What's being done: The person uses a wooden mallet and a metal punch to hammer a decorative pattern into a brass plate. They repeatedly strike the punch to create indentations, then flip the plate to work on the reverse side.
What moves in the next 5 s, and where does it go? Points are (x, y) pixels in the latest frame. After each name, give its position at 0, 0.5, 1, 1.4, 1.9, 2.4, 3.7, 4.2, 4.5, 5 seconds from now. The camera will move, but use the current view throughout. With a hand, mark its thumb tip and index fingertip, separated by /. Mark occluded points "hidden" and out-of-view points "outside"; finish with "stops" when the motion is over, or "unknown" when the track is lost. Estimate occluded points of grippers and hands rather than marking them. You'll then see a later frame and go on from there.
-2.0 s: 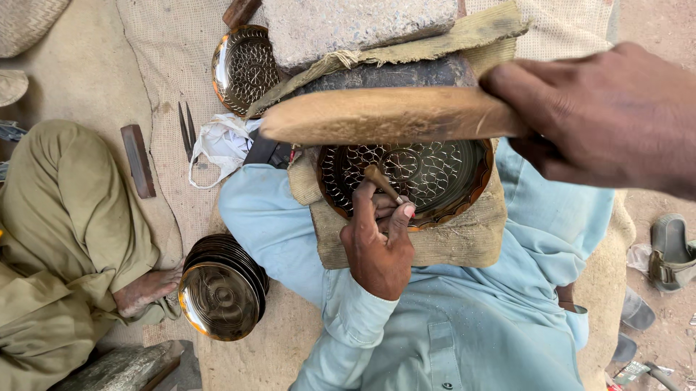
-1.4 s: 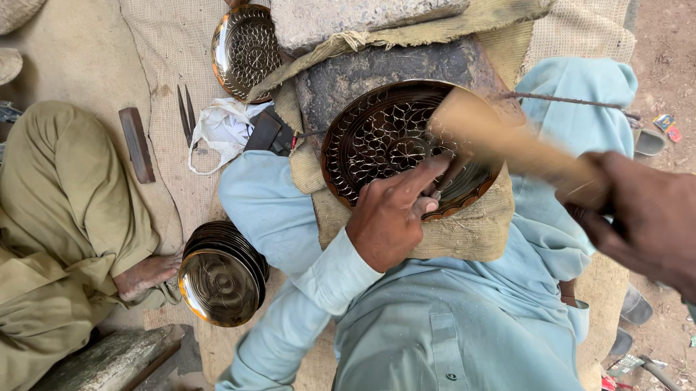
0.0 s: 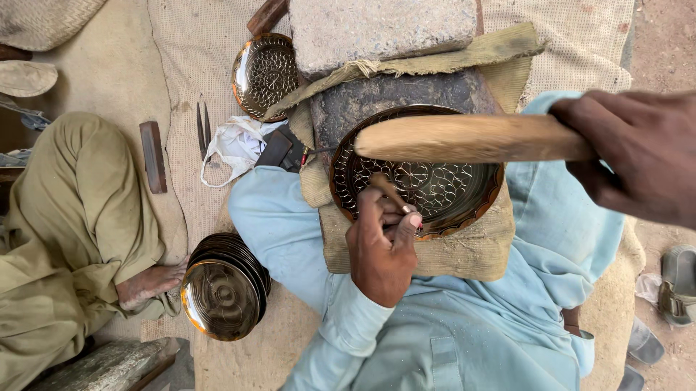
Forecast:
wooden mallet: (478, 138) (429, 144) (556, 166) (572, 162) (535, 94) (437, 152) (650, 158) (508, 114) (447, 130) (466, 102)
metal punch with wooden handle: (391, 193) (398, 195) (457, 189) (460, 191) (434, 181) (402, 200) (476, 199) (446, 182) (395, 199) (428, 182)
left hand: (418, 212)/(395, 192) (420, 210)/(397, 186) (430, 214)/(457, 171) (430, 212)/(462, 176) (428, 214)/(428, 171) (423, 211)/(400, 192) (440, 209)/(478, 180) (437, 213)/(442, 170) (427, 211)/(401, 201) (440, 209)/(426, 173)
right hand: (571, 155)/(557, 114) (548, 141)/(527, 114) (576, 211)/(598, 177) (582, 210)/(612, 186) (580, 158)/(589, 112) (543, 135)/(501, 95) (604, 214)/(623, 200) (592, 172)/(577, 129) (547, 142)/(524, 93) (575, 151)/(555, 106)

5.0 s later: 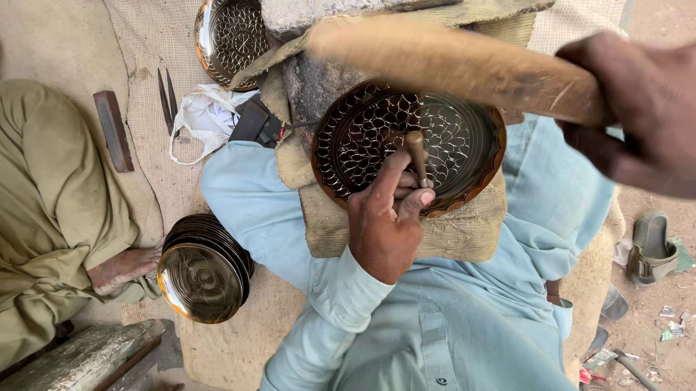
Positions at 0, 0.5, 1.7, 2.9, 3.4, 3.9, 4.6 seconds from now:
wooden mallet: (462, 67) (535, 150) (452, 100) (569, 112) (503, 115) (587, 173) (506, 117)
metal punch with wooden handle: (419, 159) (467, 177) (393, 165) (427, 156) (393, 134) (455, 187) (378, 165)
left hand: (431, 188)/(417, 148) (440, 199)/(473, 151) (422, 184)/(395, 163) (423, 183)/(433, 141) (392, 179)/(393, 123) (420, 199)/(461, 164) (401, 184)/(379, 157)
right hand: (577, 124)/(559, 73) (584, 193)/(593, 154) (573, 87)/(534, 46) (566, 181)/(600, 153) (483, 186)/(515, 165) (553, 206)/(585, 195) (578, 158)/(579, 113)

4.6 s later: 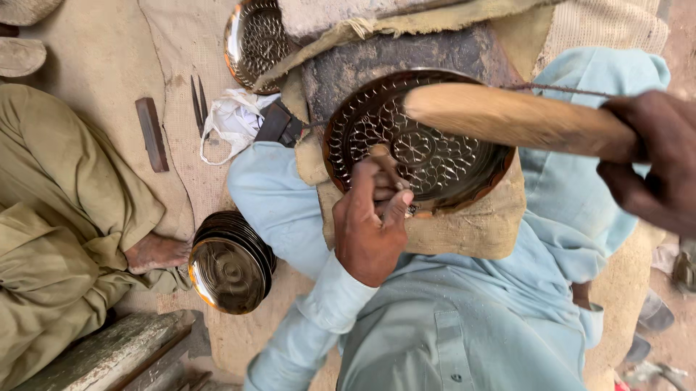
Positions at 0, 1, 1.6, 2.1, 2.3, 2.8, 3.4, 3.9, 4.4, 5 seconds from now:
wooden mallet: (522, 119) (532, 162) (557, 177) (561, 109) (504, 129) (444, 77) (581, 174) (552, 160) (506, 119) (505, 87)
metal punch with wooden handle: (389, 169) (438, 178) (455, 178) (442, 168) (398, 173) (402, 168) (471, 182) (461, 184) (390, 178) (426, 165)
left hand: (412, 188)/(390, 162) (428, 202)/(440, 157) (430, 198)/(457, 162) (424, 199)/(438, 154) (419, 193)/(397, 163) (423, 194)/(401, 157) (435, 200)/(471, 162) (438, 196)/(469, 161) (422, 191)/(397, 178) (434, 193)/(421, 150)
right hand: (601, 159)/(600, 113) (614, 204)/(608, 157) (596, 229)/(613, 191) (614, 174)/(605, 121) (606, 151)/(579, 102) (593, 115)/(566, 62) (595, 224)/(621, 189) (618, 195)/(632, 150) (628, 114)/(595, 60) (617, 127)/(593, 78)

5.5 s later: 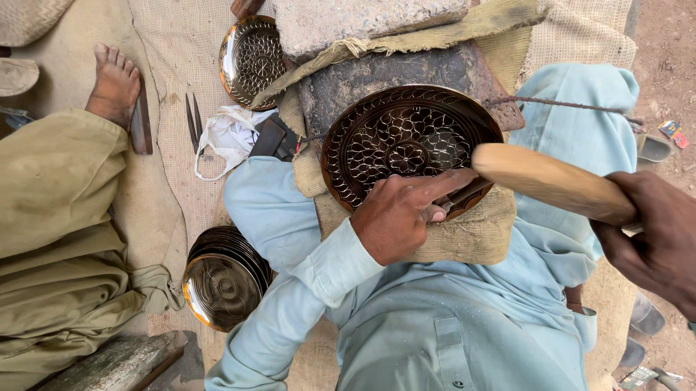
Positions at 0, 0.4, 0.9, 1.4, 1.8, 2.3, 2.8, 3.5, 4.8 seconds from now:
wooden mallet: (557, 182) (583, 140) (549, 90) (427, 127) (496, 101) (570, 166) (629, 86) (435, 86) (654, 53)
metal punch with wooden handle: (465, 193) (462, 183) (437, 177) (389, 190) (427, 178) (465, 182) (457, 177) (402, 177) (455, 171)
left hand: (439, 211)/(475, 171) (434, 200)/(466, 162) (430, 208)/(433, 160) (419, 203)/(390, 183) (429, 208)/(421, 168) (442, 203)/(467, 160) (436, 204)/(450, 160) (429, 198)/(401, 170) (439, 200)/(450, 155)
right hand: (593, 219)/(610, 187) (621, 183)/(624, 176) (612, 142)/(595, 103) (558, 118)/(516, 60) (606, 139)/(587, 91) (624, 205)/(628, 175) (635, 152)/(631, 118) (586, 73)/(528, 36) (658, 128)/(635, 93)

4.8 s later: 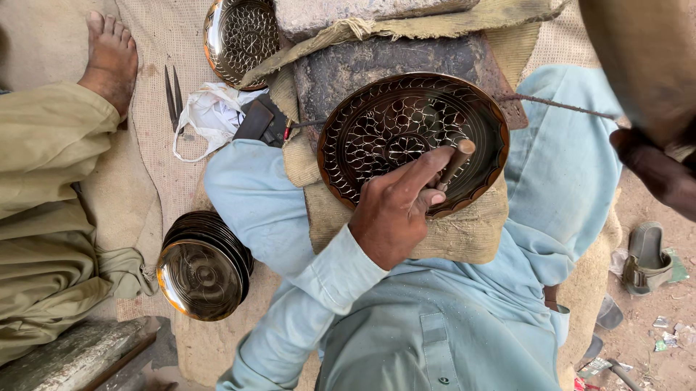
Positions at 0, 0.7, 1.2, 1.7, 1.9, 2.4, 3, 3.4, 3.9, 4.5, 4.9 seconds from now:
wooden mallet: (647, 65) (470, 114) (571, 118) (535, 170) (535, 104) (512, 136) (602, 177) (501, 143) (429, 76) (576, 158) (533, 186)
metal punch with wooden handle: (455, 166) (405, 177) (450, 162) (468, 198) (385, 166) (430, 172) (451, 187) (388, 176) (379, 173) (451, 177) (453, 181)
left hand: (435, 194)/(452, 149) (430, 195)/(404, 171) (440, 198)/(447, 149) (443, 210)/(481, 174) (401, 193)/(389, 154) (417, 203)/(438, 156) (409, 202)/(457, 167) (404, 199)/(385, 158) (402, 195)/(375, 162) (411, 198)/(453, 155) (430, 199)/(462, 163)
right hand: (642, 138)/(625, 102) (588, 86)/(534, 46) (626, 153)/(624, 113) (589, 200)/(602, 166) (531, 181)/(552, 145) (501, 211)/(532, 185) (564, 221)/(580, 191) (580, 178)/(571, 135) (560, 122)/(520, 71) (560, 215)/(581, 186) (551, 231)/(570, 204)

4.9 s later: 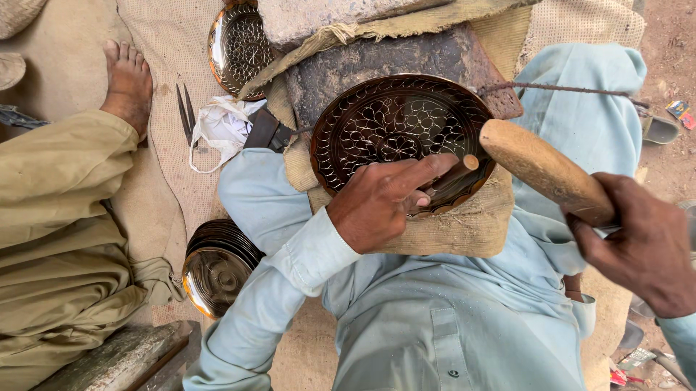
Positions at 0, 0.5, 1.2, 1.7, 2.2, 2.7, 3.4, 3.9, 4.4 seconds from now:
wooden mallet: (549, 172) (509, 141) (400, 106) (512, 145) (592, 162) (612, 145) (422, 76) (496, 109) (560, 158)
metal punch with wooden handle: (451, 176) (432, 177) (379, 175) (432, 171) (460, 181) (454, 174) (375, 184) (425, 163) (443, 166)
left hand: (430, 195)/(458, 158) (413, 195)/(439, 151) (408, 192)/(380, 167) (423, 198)/(427, 149) (427, 203)/(460, 165) (414, 195)/(453, 154) (411, 195)/(379, 177) (424, 194)/(420, 151) (430, 188)/(446, 140)
right hand: (572, 218)/(592, 188) (590, 170)/(586, 123) (532, 111)/(496, 70) (592, 186)/(582, 139) (575, 225)/(599, 189) (590, 178)/(620, 152) (560, 95)/(521, 36) (601, 138)/(591, 86) (598, 201)/(610, 169)

